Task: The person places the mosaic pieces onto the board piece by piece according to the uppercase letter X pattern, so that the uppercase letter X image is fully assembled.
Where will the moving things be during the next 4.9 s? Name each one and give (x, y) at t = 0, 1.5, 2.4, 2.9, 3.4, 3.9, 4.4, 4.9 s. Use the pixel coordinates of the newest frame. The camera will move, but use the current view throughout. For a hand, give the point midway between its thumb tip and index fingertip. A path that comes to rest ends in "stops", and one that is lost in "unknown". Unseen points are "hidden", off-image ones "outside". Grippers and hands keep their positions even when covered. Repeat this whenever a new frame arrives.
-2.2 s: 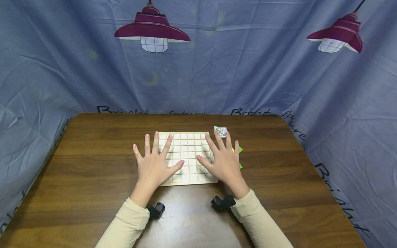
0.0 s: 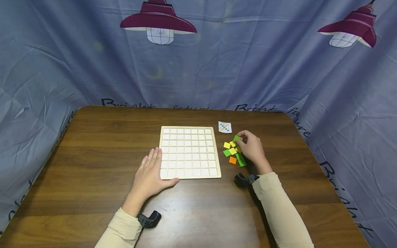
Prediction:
green square tile: (236, 138) (172, 137) stops
green square tile: (227, 153) (227, 153) (226, 152) (226, 152) (222, 145) (194, 140) (180, 142) (181, 142)
right hand: (240, 138) (176, 137) (224, 149) (229, 153) (225, 146) (197, 140) (183, 142) (189, 143)

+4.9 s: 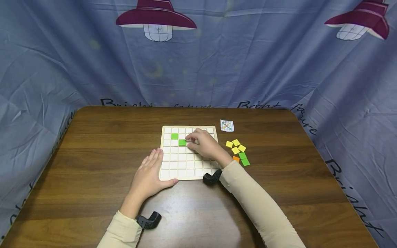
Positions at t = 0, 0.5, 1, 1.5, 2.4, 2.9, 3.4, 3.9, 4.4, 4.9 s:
orange square tile: (236, 158) (235, 159) (235, 160) (220, 149) (190, 148) stops
green square tile: (243, 156) (243, 156) (243, 156) (243, 156) (243, 156) (243, 156) (243, 155) (243, 155) (241, 149) (212, 147)
right hand: (190, 143) (230, 153) (238, 161) (222, 150) (191, 149) (203, 149) (246, 154) (248, 157) (246, 151) (217, 148)

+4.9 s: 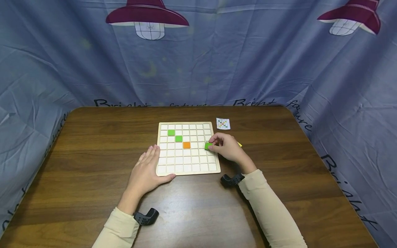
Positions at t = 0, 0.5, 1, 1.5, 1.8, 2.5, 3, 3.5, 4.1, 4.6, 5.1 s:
green square tile: (208, 146) (195, 150) stops
green square tile: (242, 161) (242, 161) (242, 161) (242, 159) (242, 159) (241, 157) (210, 155) (204, 159) stops
yellow square tile: (232, 140) (232, 140) (232, 140) (232, 140) (232, 140) (232, 140) (232, 140) (232, 140) (232, 140) (232, 140) (219, 131)
right hand: (213, 146) (199, 150) (198, 152) (215, 152) (239, 156) (246, 159) (216, 156) (208, 160) (220, 147) (236, 141) (224, 131)

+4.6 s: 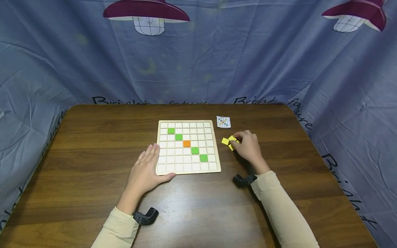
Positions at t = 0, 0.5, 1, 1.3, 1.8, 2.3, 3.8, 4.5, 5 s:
yellow square tile: (233, 138) (220, 130) (201, 129) stops
yellow square tile: (225, 141) (225, 141) hidden hidden hidden (224, 142) (194, 136) stops
right hand: (237, 139) (224, 130) (204, 129) (203, 129) (208, 128) (226, 137) (195, 136) (205, 136) (234, 143)

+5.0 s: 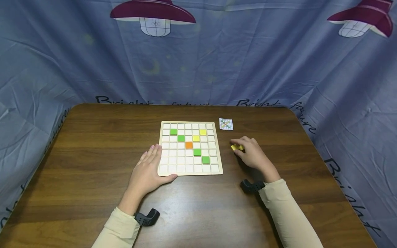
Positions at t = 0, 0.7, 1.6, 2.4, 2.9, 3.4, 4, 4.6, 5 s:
yellow square tile: (234, 147) (230, 146) (188, 149) (180, 152) stops
yellow square tile: (241, 147) (241, 147) (241, 147) (241, 147) (241, 147) (241, 147) (241, 147) (238, 147) (228, 142)
right hand: (236, 146) (233, 147) (191, 149) (184, 153) (185, 153) (214, 145) (246, 143) (241, 146) (232, 141)

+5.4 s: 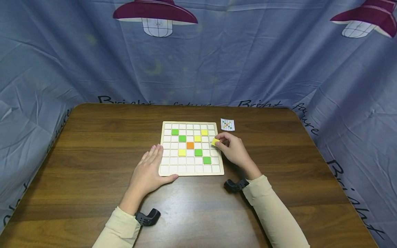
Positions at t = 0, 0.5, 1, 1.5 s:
yellow square tile: (215, 142) (195, 147) (175, 157) (173, 161)
right hand: (219, 141) (199, 147) (179, 157) (177, 161)

